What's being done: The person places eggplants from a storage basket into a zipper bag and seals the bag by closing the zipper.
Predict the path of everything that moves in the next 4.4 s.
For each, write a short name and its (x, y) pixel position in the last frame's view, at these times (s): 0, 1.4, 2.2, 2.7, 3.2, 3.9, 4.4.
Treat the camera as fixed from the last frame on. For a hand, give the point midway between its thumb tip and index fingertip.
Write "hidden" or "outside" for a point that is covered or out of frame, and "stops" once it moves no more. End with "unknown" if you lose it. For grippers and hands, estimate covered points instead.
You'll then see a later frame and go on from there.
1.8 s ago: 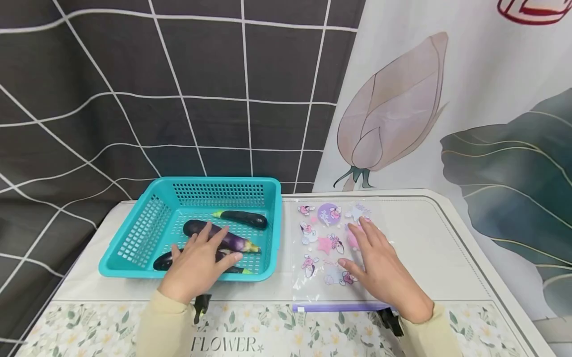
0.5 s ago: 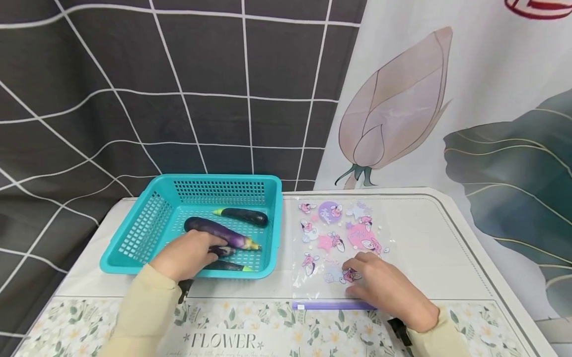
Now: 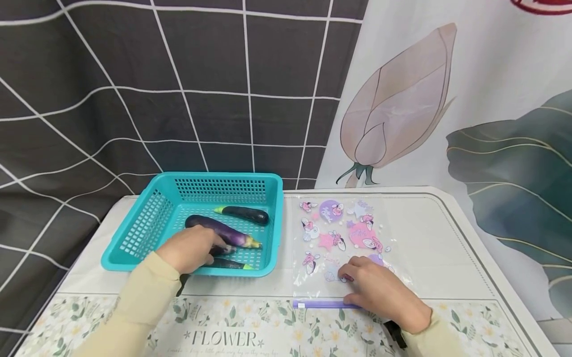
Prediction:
small dark eggplant with bright green stem: (223, 264) (223, 264) (223, 264) (223, 264) (222, 264) (221, 261) (225, 250)
right hand: (345, 292) (347, 302) (347, 303) (347, 305) (347, 302) (350, 297) (350, 290)

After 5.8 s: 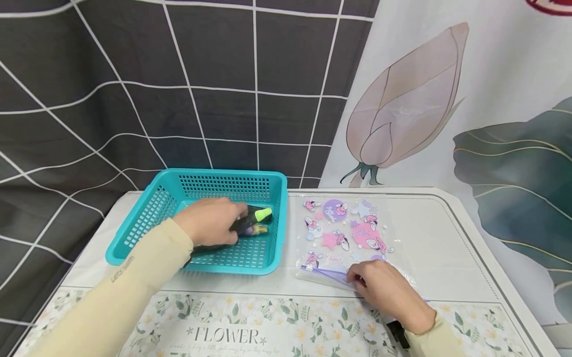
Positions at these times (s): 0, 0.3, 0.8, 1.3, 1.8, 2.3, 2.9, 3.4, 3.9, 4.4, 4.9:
small dark eggplant with bright green stem: (240, 223) (242, 217) (243, 220) (246, 224) (251, 227) (258, 233) (268, 246) (282, 262) (294, 270) (311, 277) (320, 281)
left hand: (242, 229) (245, 224) (248, 225) (250, 231) (257, 230) (265, 235) (279, 248) (293, 263) (305, 273) (313, 283) (321, 287)

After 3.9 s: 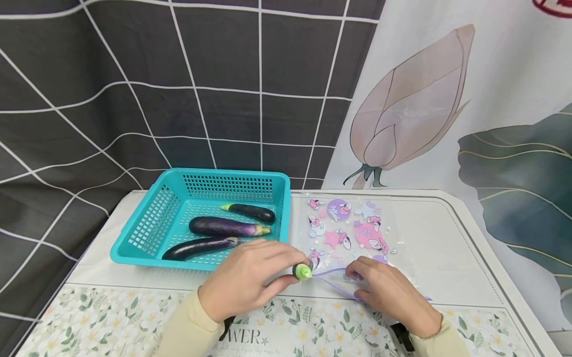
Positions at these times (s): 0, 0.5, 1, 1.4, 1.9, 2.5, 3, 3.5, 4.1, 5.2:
small dark eggplant with bright green stem: (298, 270) (314, 277) (323, 281) (329, 283) stops
left hand: (308, 273) (316, 283) (324, 287) (329, 289) (330, 285) (330, 285) (335, 286) (340, 292) (338, 288) (334, 296)
right hand: (355, 287) (355, 286) (355, 281) (354, 283) (354, 284) (354, 275) stops

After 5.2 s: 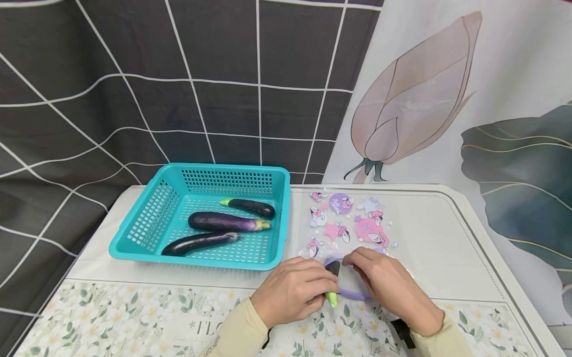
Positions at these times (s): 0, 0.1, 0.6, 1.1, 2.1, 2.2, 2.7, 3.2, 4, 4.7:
small dark eggplant with bright green stem: (331, 278) (331, 278) (330, 277) (331, 277) (333, 273) (334, 272) (334, 267) (331, 262) (329, 257) (327, 252)

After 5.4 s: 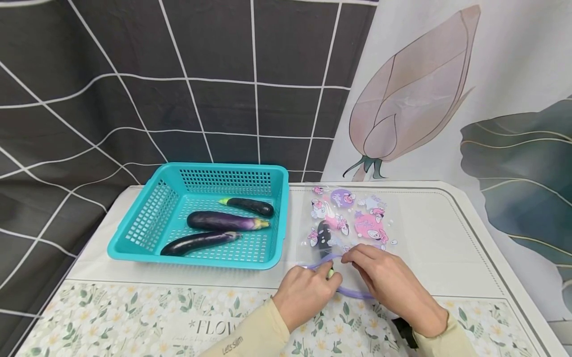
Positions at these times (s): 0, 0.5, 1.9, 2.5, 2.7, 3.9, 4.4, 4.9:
small dark eggplant with bright green stem: (324, 246) (323, 243) (315, 238) (316, 239) (317, 240) (328, 237) stops
left hand: (337, 280) (336, 282) (332, 283) (334, 284) (335, 283) (334, 292) (321, 290) (303, 275)

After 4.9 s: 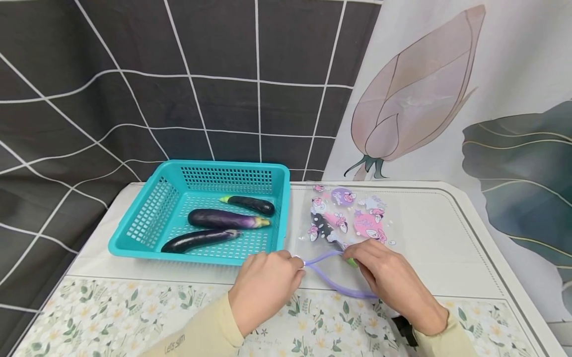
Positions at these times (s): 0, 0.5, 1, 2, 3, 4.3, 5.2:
left hand: (304, 274) (285, 251) (274, 235) (246, 228) (238, 236) (231, 240) (230, 238)

